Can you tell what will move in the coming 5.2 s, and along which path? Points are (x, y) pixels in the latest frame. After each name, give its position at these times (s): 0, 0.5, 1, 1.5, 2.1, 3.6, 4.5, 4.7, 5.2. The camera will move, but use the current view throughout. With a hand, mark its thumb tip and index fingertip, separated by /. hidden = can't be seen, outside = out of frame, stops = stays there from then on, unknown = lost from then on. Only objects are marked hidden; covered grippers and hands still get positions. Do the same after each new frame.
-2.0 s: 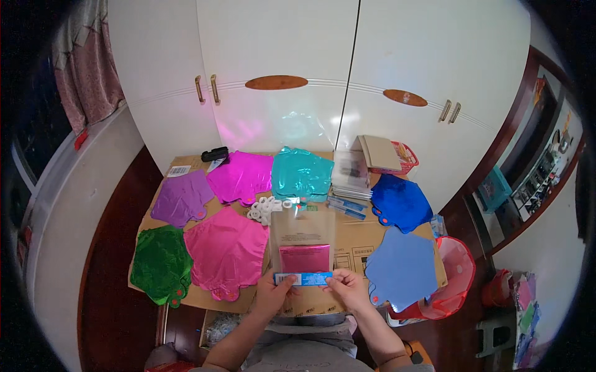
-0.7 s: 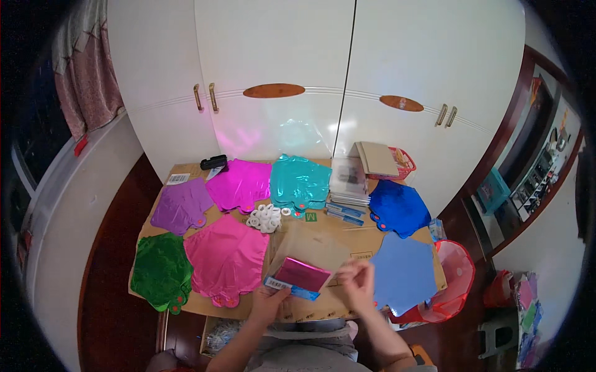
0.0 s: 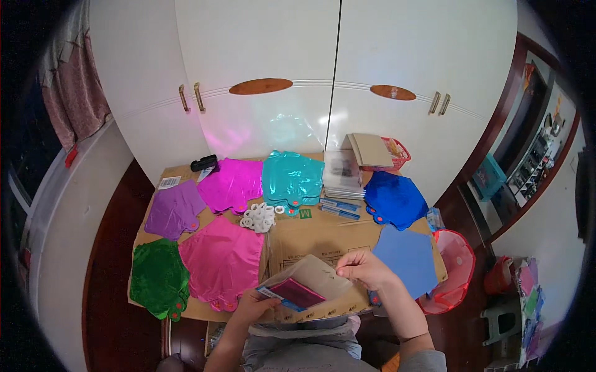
clear packet with card, pink foil and blue label: (304, 285) (300, 275) (314, 270) (312, 270) (307, 266) stops
thin clear straw: hidden hidden hidden hidden hidden hidden (332, 204) (331, 268) (315, 298)
left hand: (278, 300)/(280, 294) (278, 296)/(278, 288) (289, 292)/(288, 277) (298, 299)/(304, 288) (302, 301)/(307, 288) (302, 299)/(308, 287) (303, 291)/(303, 283) (303, 291)/(303, 283) (297, 289)/(298, 285)
right hand: (338, 272)/(335, 271) (333, 269)/(331, 266) (327, 250)/(326, 251) (288, 252)/(278, 233) (324, 209)/(318, 202) (345, 190)/(344, 191) (343, 212)/(344, 211) (339, 282)/(339, 276) (319, 309)/(321, 306)

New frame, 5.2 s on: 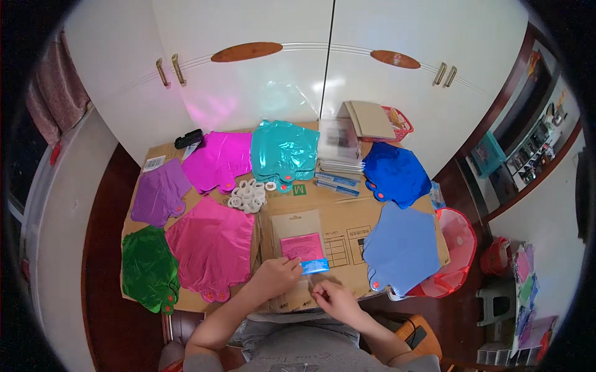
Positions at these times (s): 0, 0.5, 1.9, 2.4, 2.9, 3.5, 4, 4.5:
left hand: (292, 274)/(293, 270) (296, 284)/(306, 275) (286, 280)/(282, 274) (287, 279)/(284, 272) (286, 275)/(285, 270) (325, 284)/(323, 278) (325, 284)/(323, 279) (255, 296)/(256, 289)
right hand: (315, 296)/(318, 292) (312, 282)/(315, 275) (299, 257)/(292, 239) (300, 256)/(293, 240) (300, 256)/(292, 240) (303, 255)/(293, 238) (303, 256)/(292, 239) (305, 263)/(295, 245)

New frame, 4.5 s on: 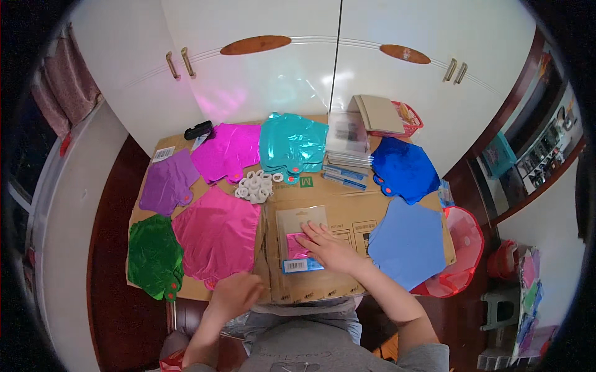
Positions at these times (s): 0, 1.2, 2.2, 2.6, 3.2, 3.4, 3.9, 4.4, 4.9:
clear packet with card, pink foil and blue label: (302, 240) (305, 240) (474, 212) (450, 248) hidden hidden hidden hidden hidden
pink star foil balloon: (216, 235) (216, 235) (216, 235) (216, 235) (216, 235) (216, 235) (220, 232) (220, 229) (231, 215)
left hand: (257, 287)/(258, 279) (287, 263)/(275, 258) (283, 267)/(287, 262) (263, 281)/(270, 284) (219, 305)/(219, 305) (228, 319)/(228, 321) (240, 320)/(239, 320) (200, 300)/(200, 292) (221, 272)/(210, 231)
right hand: (309, 255)/(299, 237) (319, 263)/(327, 239) (478, 234)/(481, 233) (455, 255)/(457, 260) (330, 231)/(325, 214) (239, 268)/(232, 254) (209, 271)/(212, 266) (208, 262)/(217, 257) (233, 201)/(227, 195)

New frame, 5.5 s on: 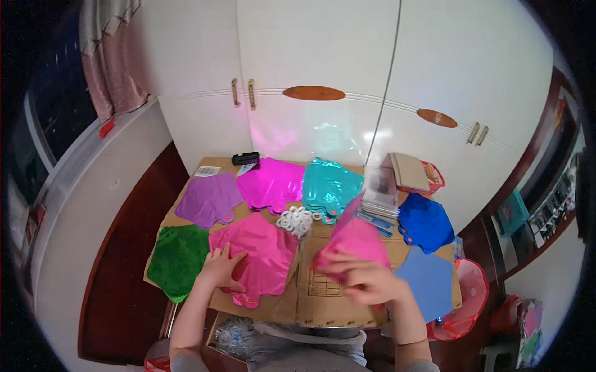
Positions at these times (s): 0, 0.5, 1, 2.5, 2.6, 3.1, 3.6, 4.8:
pink star foil balloon: (356, 249) (348, 260) (350, 269) stops
bunch of star foil balloons, light blue on top: (425, 283) (425, 283) (425, 283) (432, 291) (438, 297) (505, 265) (432, 221) (494, 211)
left hand: (242, 293)/(245, 252) (244, 296)/(244, 253) (261, 285)/(252, 257) (387, 302)/(407, 282) (388, 302)/(410, 281) (393, 298)/(411, 277) (373, 258)/(381, 240) (403, 239)/(409, 233)
right hand: (342, 297)/(354, 288) (332, 300)/(330, 292) (359, 296)/(365, 281) (439, 308)/(439, 311) (452, 318)/(452, 321) (483, 253)/(481, 247) (406, 228)/(412, 229) (500, 205)/(500, 201)

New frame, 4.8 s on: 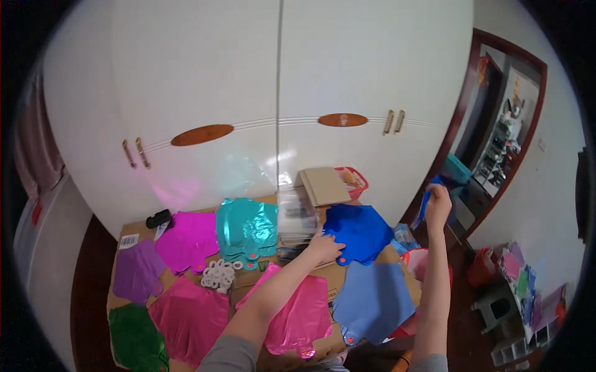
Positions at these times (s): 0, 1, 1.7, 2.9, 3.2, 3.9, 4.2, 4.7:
bunch of star foil balloons, light blue on top: (428, 200) (237, 220) (267, 187) (185, 233) (186, 232) (169, 162) (138, 236) (136, 266)
left hand: (337, 256)/(342, 246) (224, 250)/(228, 245) (241, 249)/(239, 235) (175, 264)/(173, 257) (178, 262)/(180, 254) (184, 269)/(180, 255) (143, 287)/(136, 277) (136, 295)/(131, 291)
right hand: (434, 192)/(432, 188) (240, 245)/(242, 243) (289, 185)/(293, 185) (187, 263)/(189, 260) (187, 256)/(191, 250) (193, 179)/(185, 173) (144, 269)/(146, 267) (149, 294)/(151, 291)

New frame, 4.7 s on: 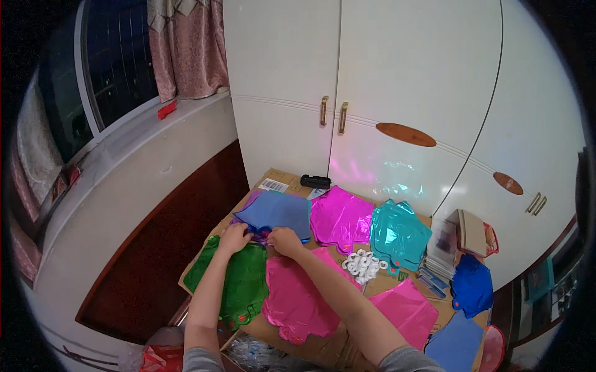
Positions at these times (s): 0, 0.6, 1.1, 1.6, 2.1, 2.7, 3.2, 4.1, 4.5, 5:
bunch of star foil balloons, light blue on top: (277, 214) (278, 213) (326, 163) (239, 257) (231, 271) (229, 271) (229, 269) (420, 332) (399, 326) (388, 323)
left hand: (251, 237)/(246, 230) (252, 235)/(241, 229) (260, 236)/(240, 220) (224, 278)/(220, 255) (222, 276)/(220, 262) (189, 290)/(189, 286) (215, 303)/(202, 284) (367, 366)/(383, 355) unknown
right hand: (268, 243)/(270, 241) (270, 237)/(275, 236) (342, 167)/(345, 164) (234, 298)/(235, 296) (228, 315)/(229, 312) (221, 307)/(225, 302) (223, 300)/(228, 295) (394, 365)/(395, 359) (369, 365)/(371, 362) (413, 313)/(421, 297)

